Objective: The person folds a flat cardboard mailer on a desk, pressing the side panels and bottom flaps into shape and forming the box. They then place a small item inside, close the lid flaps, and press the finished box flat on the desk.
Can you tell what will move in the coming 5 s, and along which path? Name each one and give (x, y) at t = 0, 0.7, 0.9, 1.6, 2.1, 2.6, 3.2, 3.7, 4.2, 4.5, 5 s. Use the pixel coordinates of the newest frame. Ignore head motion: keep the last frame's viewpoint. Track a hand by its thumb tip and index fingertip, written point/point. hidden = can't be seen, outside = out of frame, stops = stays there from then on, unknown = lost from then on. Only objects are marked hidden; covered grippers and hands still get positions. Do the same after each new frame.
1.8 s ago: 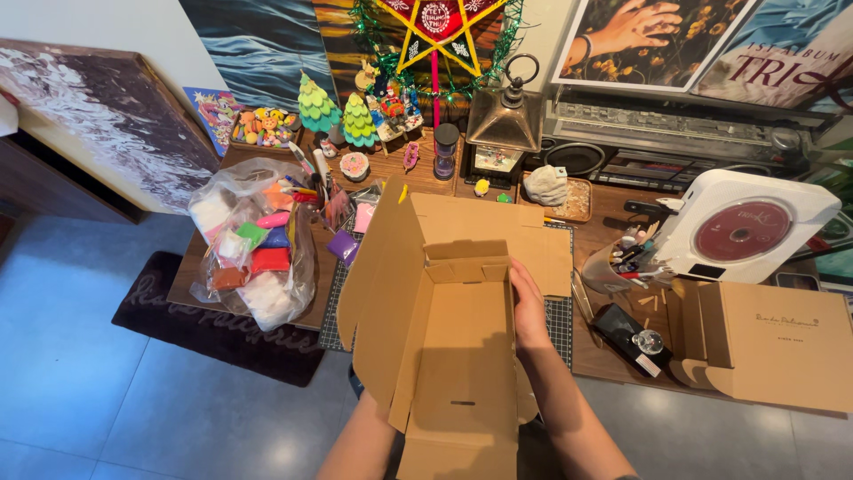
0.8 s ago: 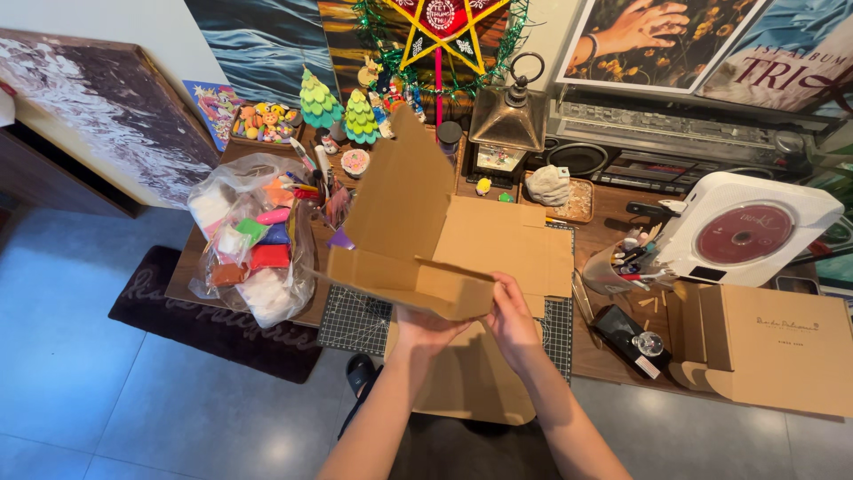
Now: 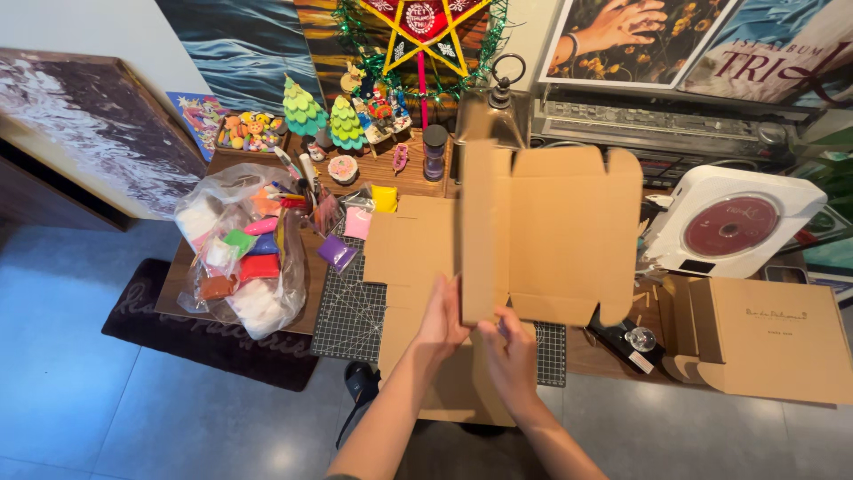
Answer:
brown cardboard mailer box: (526, 237) (520, 255) (522, 262) (536, 252) (517, 227) (532, 252) (494, 224) (478, 223) (496, 233) (545, 272) (544, 271)
left hand: (454, 272)/(479, 268) (458, 317)/(478, 305) (456, 317)/(483, 315) (487, 325)/(478, 301) (471, 315)/(455, 289) (490, 339)/(463, 303) (479, 315)/(457, 286) (479, 315)/(458, 291) (490, 325)/(459, 304) (501, 345)/(469, 318) (496, 347)/(466, 317)
right hand: (482, 321)/(487, 308) (472, 338)/(478, 322) (473, 337)/(475, 324) (486, 324)/(484, 312) (503, 318)/(489, 315) (495, 290)/(493, 287) (502, 296)/(496, 292) (524, 282)/(502, 276) (524, 271)/(512, 275) (518, 280)/(509, 283) (513, 281)/(500, 292)

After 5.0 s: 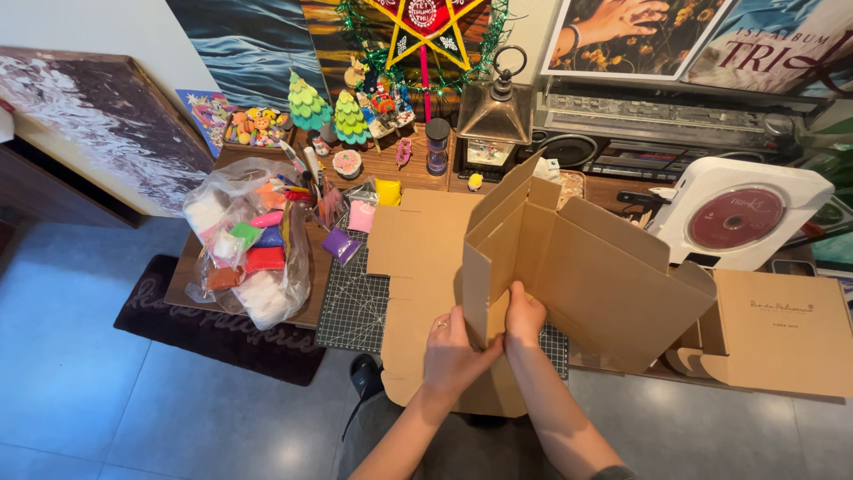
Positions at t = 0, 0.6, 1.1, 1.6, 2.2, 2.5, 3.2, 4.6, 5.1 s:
brown cardboard mailer box: (546, 264) (494, 231) (578, 285) (453, 224) (459, 234) (475, 259) (457, 250) (470, 271) (469, 265)
left hand: (498, 338)/(468, 309) (492, 320)/(456, 298) (500, 344)/(478, 313) (470, 304)/(445, 288) (461, 307)/(449, 289) (392, 297)/(406, 287) (412, 316)/(410, 311) (426, 333)/(425, 287) (439, 345)/(427, 265)
right hand: (516, 274)/(503, 285) (519, 274)/(498, 275) (512, 282)/(504, 283) (498, 282)/(488, 278) (524, 273)/(511, 267) (546, 263)/(520, 262) (503, 302)/(509, 285) (492, 312)/(488, 291) (432, 349)/(449, 310)

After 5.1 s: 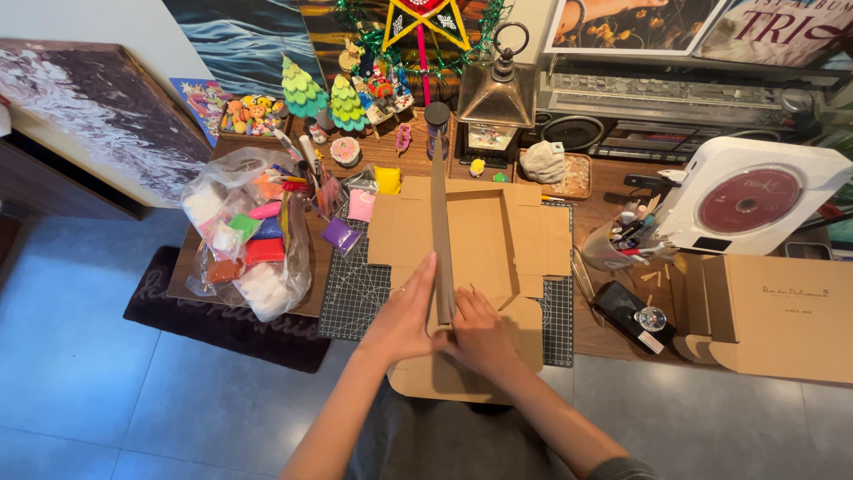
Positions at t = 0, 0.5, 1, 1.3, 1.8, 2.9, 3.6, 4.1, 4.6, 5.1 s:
left hand: (442, 335)/(428, 254) (434, 322)/(423, 270) (443, 323)/(428, 261) (441, 320)/(425, 264) (449, 327)/(425, 266) (439, 302)/(431, 291) (441, 301)/(437, 290) stops
right hand: (435, 338)/(451, 298) (444, 328)/(444, 300) (444, 335)/(445, 305) (441, 342)/(441, 311) (454, 321)/(451, 306) (513, 301)/(519, 281) (506, 299)/(515, 294) (507, 299)/(516, 293) (512, 264)/(523, 283) (513, 254)/(532, 279)

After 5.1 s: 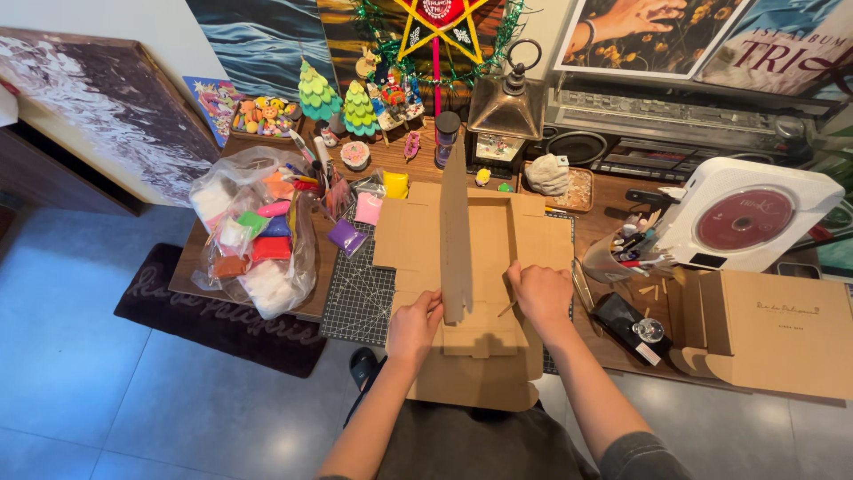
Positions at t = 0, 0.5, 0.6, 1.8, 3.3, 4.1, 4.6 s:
left hand: (442, 307)/(438, 296) (439, 304)/(439, 294) (440, 304)/(439, 294) (439, 304)/(436, 298) (435, 325)/(433, 292) (443, 322)/(434, 289) (443, 307)/(437, 298)
right hand: (514, 263)/(531, 288) (520, 286)/(530, 303) (515, 293)/(530, 309) (514, 362)/(517, 318) (511, 336)/(513, 322) (513, 303)/(517, 299) (511, 285)/(518, 272)

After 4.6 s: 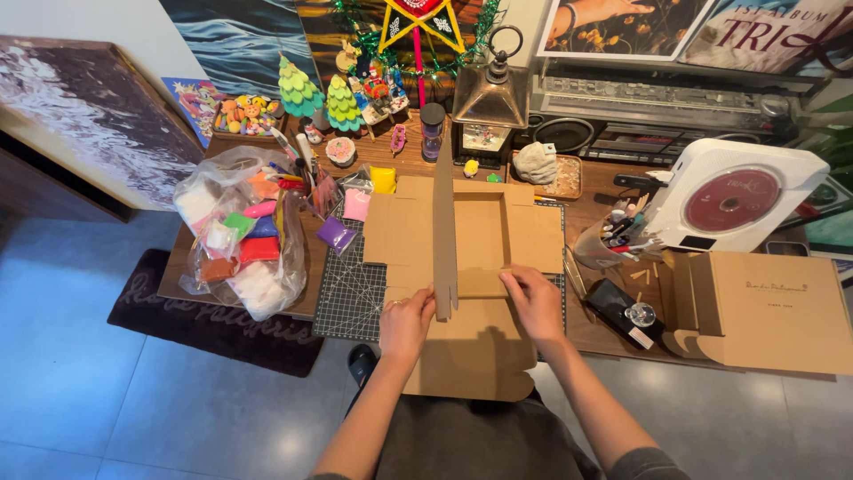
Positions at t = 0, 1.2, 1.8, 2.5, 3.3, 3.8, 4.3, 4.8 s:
brown cardboard mailer box: (469, 247) (474, 244) (487, 241) (483, 250) (463, 245) stops
left hand: (436, 300)/(430, 292) (448, 307)/(434, 287) (455, 291)/(425, 279) (450, 280)/(426, 265) (449, 293)/(449, 288) (452, 299)/(449, 293) (452, 299)/(451, 293) (436, 343)/(445, 302)
right hand: (504, 275)/(510, 262) (493, 288)/(492, 276) (470, 301)/(479, 292) (452, 305)/(455, 290) (462, 305)/(464, 295) (467, 308)/(466, 295) (461, 304)/(463, 297) (462, 312)/(461, 294)

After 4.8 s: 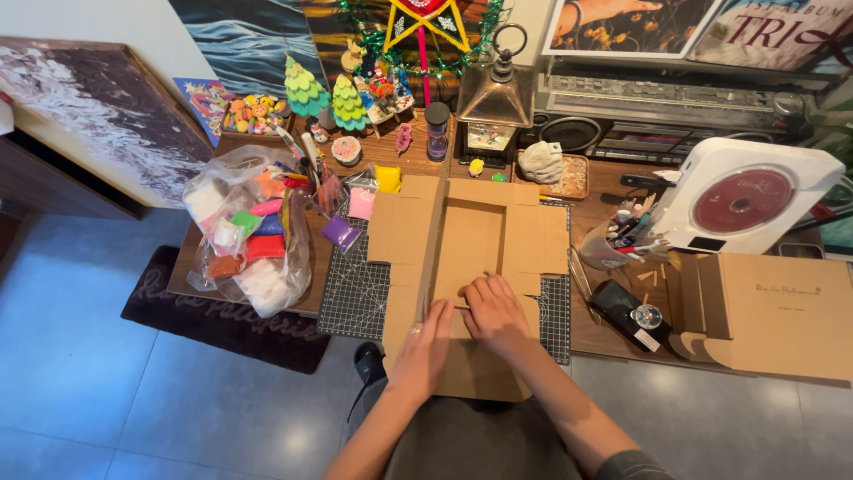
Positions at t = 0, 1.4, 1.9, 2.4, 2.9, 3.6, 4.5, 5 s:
brown cardboard mailer box: (467, 247) (485, 252) (492, 260) (470, 265) (468, 267) (462, 254) (454, 252) (452, 256)
left hand: (439, 343)/(449, 301) (444, 315)/(422, 287) (449, 300)/(429, 290) (428, 278)/(422, 263) (420, 270)/(414, 255) (410, 248)/(416, 244) (394, 256)/(406, 252) (398, 252)/(409, 253)
right hand: (465, 311)/(465, 294) (458, 312)/(460, 299) (444, 312)/(462, 305) (529, 253)/(529, 259) (523, 255)/(521, 252) (517, 246)/(511, 247) (514, 252)/(500, 249) (506, 260)/(496, 261)

